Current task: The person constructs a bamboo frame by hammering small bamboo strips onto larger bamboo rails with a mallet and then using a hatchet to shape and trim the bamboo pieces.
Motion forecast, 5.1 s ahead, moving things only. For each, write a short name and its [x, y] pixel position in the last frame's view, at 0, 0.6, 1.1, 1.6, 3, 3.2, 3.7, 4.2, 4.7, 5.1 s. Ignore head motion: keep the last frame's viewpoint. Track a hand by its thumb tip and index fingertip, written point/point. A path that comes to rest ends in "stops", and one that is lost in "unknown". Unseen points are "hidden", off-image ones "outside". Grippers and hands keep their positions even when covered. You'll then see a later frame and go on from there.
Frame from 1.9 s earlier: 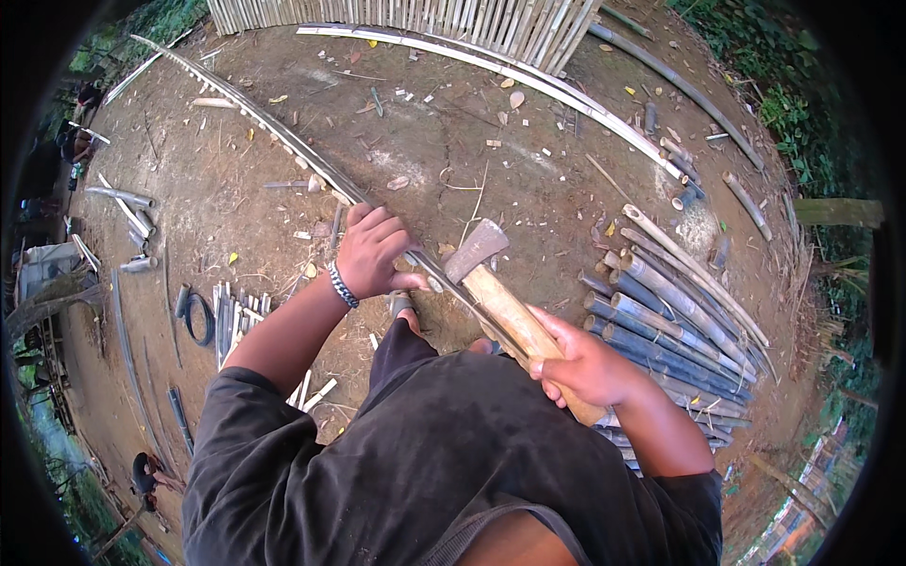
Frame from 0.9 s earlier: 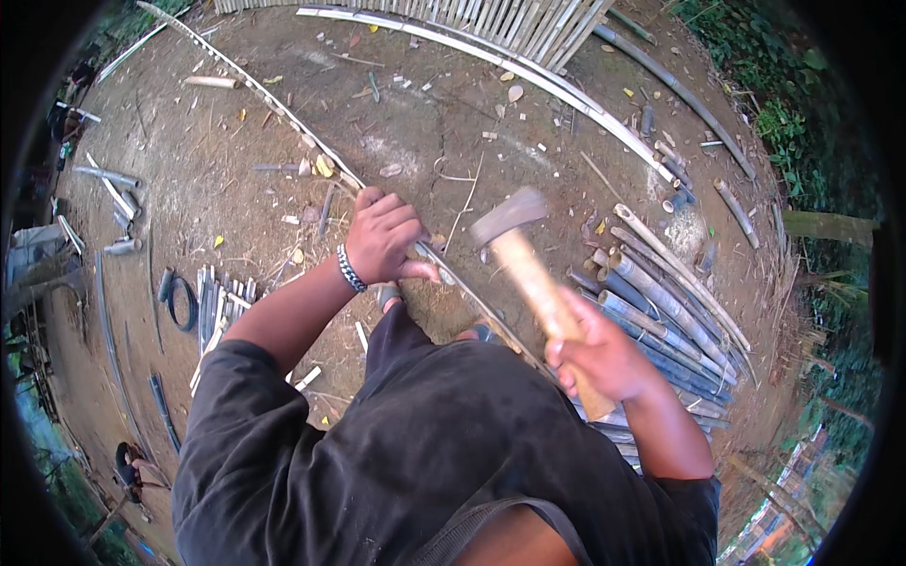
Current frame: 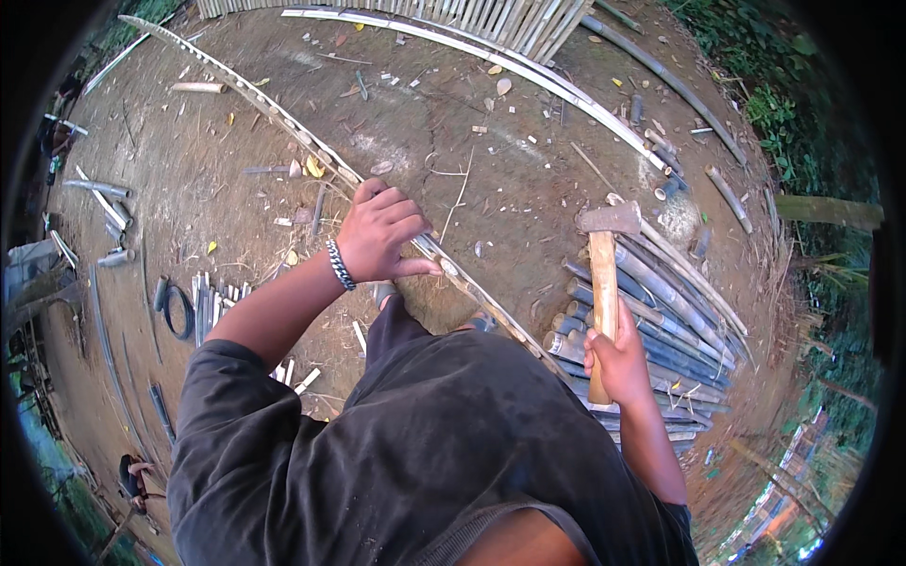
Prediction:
wooden-handled hatchet: [604, 280] [615, 329] [582, 360] [575, 370] [402, 375] [373, 304] [380, 363] [369, 298] [366, 341] [361, 365]
slatted bamboo frame with gaps: [344, 181] [348, 177] [351, 171] [342, 178] [361, 205] [359, 207] [361, 207] [358, 206] [365, 199] [368, 197]
left hand: [436, 274]/[418, 231] [437, 259]/[431, 223] [448, 252]/[440, 220] [447, 239]/[437, 198] [464, 251]/[450, 231] [461, 256]/[442, 232] [458, 262]/[439, 238] [458, 263]/[439, 238] [468, 250]/[448, 227] [469, 247]/[447, 222]
right hand: [591, 333]/[604, 293] [577, 365]/[605, 340] [541, 371]/[569, 360] [521, 375]/[546, 365] [372, 346]/[381, 348] [336, 306]/[352, 309] [348, 335]/[354, 334] [332, 300]/[341, 299] [340, 316]/[342, 316] [350, 325]/[349, 326]

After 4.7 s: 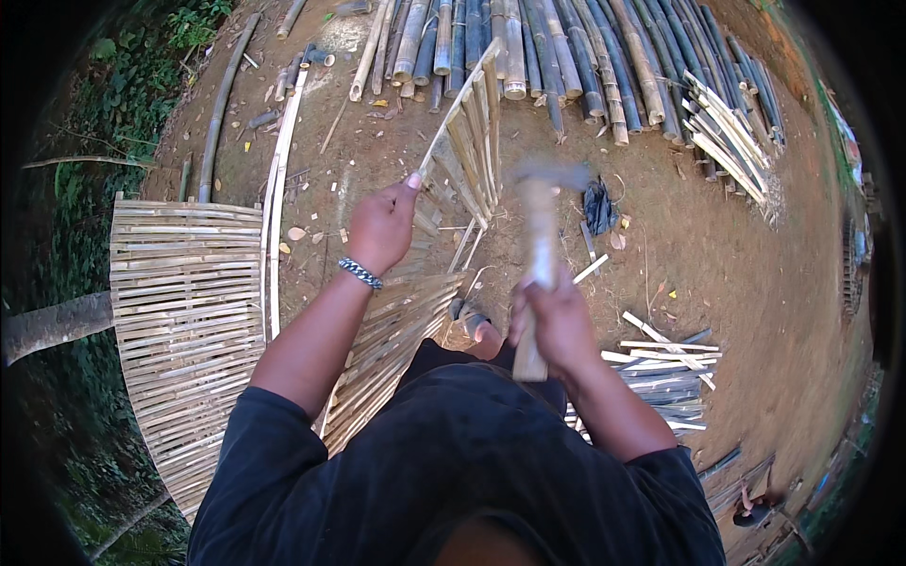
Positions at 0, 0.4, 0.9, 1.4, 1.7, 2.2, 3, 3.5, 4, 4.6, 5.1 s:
wooden-handled hatchet: [541, 243] [569, 243] [461, 275] [552, 264] [494, 272] [507, 266] [462, 263] [486, 250] [463, 269] [453, 243] [453, 243]
slatted bamboo frame with gaps: [408, 293] [405, 291] [409, 286] [412, 293] [421, 288] [423, 284] [431, 266] [418, 264] [417, 257] [419, 259] [425, 256]
left hand: [418, 178]/[410, 208] [415, 178]/[405, 210] [422, 182]/[412, 208] [418, 178]/[410, 203] [425, 182]/[412, 213] [419, 180]/[406, 210] [420, 191]/[403, 159] [401, 190]/[378, 159] [397, 193]/[370, 162] stops
right hand: [523, 279]/[525, 277] [530, 266]/[533, 268] [462, 312]/[469, 306] [513, 290]/[519, 288] [467, 311]/[476, 302] [464, 311]/[472, 300] [445, 297]/[450, 284] [478, 280]/[480, 267] [472, 311]/[477, 285] [500, 249]/[491, 242] [498, 253]/[492, 246]

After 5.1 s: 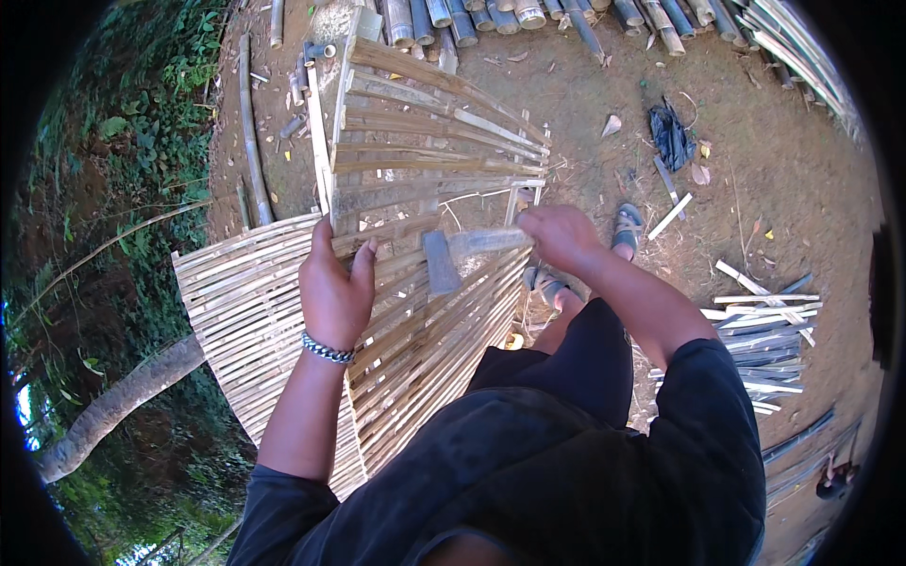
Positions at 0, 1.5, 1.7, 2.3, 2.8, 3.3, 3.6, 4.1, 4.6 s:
wooden-handled hatchet: [478, 243] [506, 251] [494, 252] [495, 250] [508, 248] [499, 251] [517, 251] [504, 254] [499, 272]
slatted bamboo frame with gaps: [416, 300] [401, 308] [401, 312] [409, 316] [410, 313] [414, 315] [414, 313] [414, 306] [424, 293]
left hand: [370, 243]/[325, 221] [371, 233]/[340, 205] [375, 233]/[339, 205] [382, 235]/[352, 207] [380, 232]/[343, 205] [388, 233]/[350, 205] [382, 232]/[342, 204] [381, 236]/[351, 202] [385, 241]/[357, 210]
right hand: [535, 244]/[527, 237] [495, 301]/[507, 281] [491, 300]/[502, 274] [491, 287]/[505, 266] [494, 289]/[504, 271] [484, 288]/[496, 277] [497, 290]/[504, 284] [473, 282]/[476, 278] [495, 282]/[478, 293]

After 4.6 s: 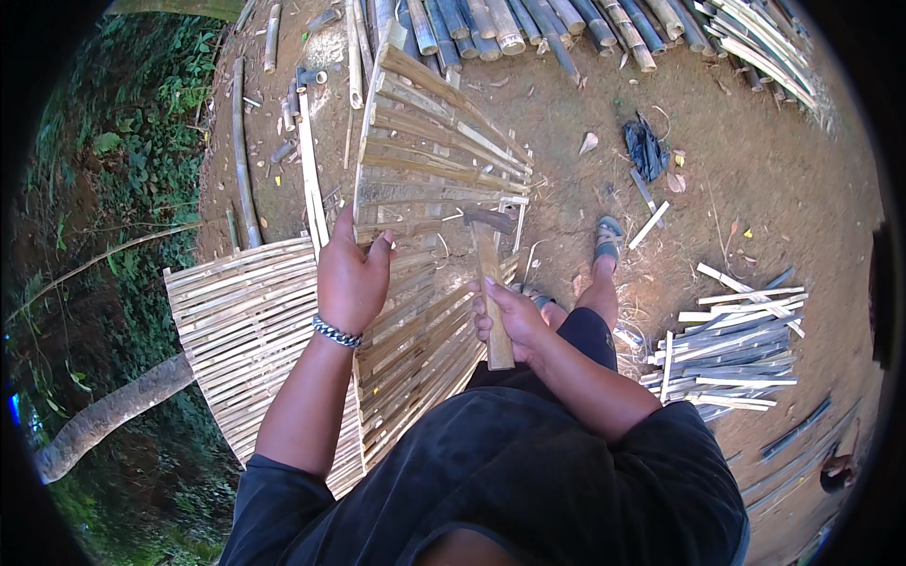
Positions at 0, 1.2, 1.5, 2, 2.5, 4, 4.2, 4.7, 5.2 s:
wooden-handled hatchet: [488, 272] [475, 279] [481, 281] [473, 289] [478, 292] [483, 260] [459, 254] [468, 219] [464, 215]
right hand: [484, 280]/[469, 293] [488, 283]/[477, 305] [489, 286]/[476, 307] [480, 293]/[465, 312] [475, 291]/[460, 310] [460, 294]/[471, 279] [456, 293]/[466, 276] [439, 228]/[445, 223] [431, 231]/[436, 228]

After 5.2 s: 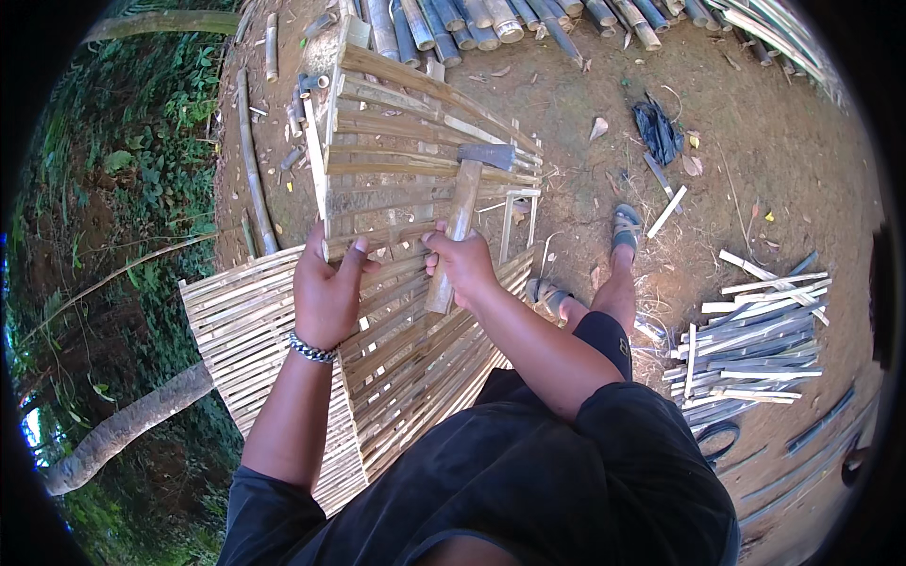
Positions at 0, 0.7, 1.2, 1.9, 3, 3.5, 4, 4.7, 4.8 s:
wooden-handled hatchet: [462, 212] [485, 230] [486, 275] [483, 276] [492, 238] [478, 215] [485, 208] [509, 211] [534, 207]
slatted bamboo frame with gaps: [411, 297] [420, 295] [422, 290] [413, 286] [410, 288] [423, 295] [426, 283] [447, 263] [455, 267]
left hand: [363, 241]/[353, 226] [371, 245]/[357, 227] [375, 248]/[357, 227] [363, 246]/[347, 230] [363, 248]/[341, 232] [381, 244]/[362, 234] [392, 260]/[371, 248] [426, 277]/[397, 250] [437, 274]/[407, 245]
right hand: [427, 231]/[434, 227] [456, 246]/[463, 257] [466, 292]/[471, 284] [457, 276]/[459, 265] [448, 265]/[450, 259] [436, 250]/[444, 236] [450, 241]/[455, 233] [485, 236]/[482, 238] [512, 236]/[509, 236]

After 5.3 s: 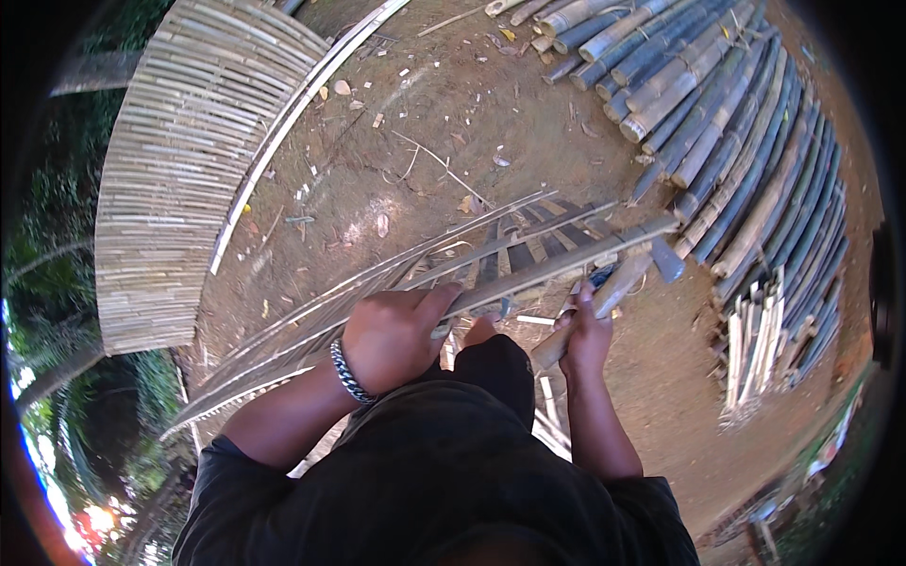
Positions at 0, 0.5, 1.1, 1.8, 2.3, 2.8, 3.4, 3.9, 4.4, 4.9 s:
wooden-handled hatchet: [617, 287] [695, 180] [656, 153] [599, 31] outside [570, 202] [637, 312] [633, 293] [626, 251] [624, 252]
slatted bamboo frame with gaps: [418, 287] [377, 307] [336, 296] [279, 258] [251, 210] [314, 251] [402, 251] [411, 248] [413, 236] [421, 233]
left hand: [444, 324]/[450, 290] [449, 328]/[459, 288] [331, 331]/[322, 281] [256, 281]/[263, 264] [254, 213]/[256, 195] [387, 273]/[383, 246] [478, 294]/[473, 276] [485, 286]/[483, 276] [484, 282]/[481, 269] [486, 277]/[482, 264]
right hand: [588, 291]/[583, 285] [695, 197]/[658, 189] [651, 141]/[633, 157] [598, 13]/[583, 37] outside [558, 197]/[562, 212] [626, 316]/[633, 325] [627, 307]/[633, 310] [616, 266]/[630, 263] [611, 262]/[627, 260]

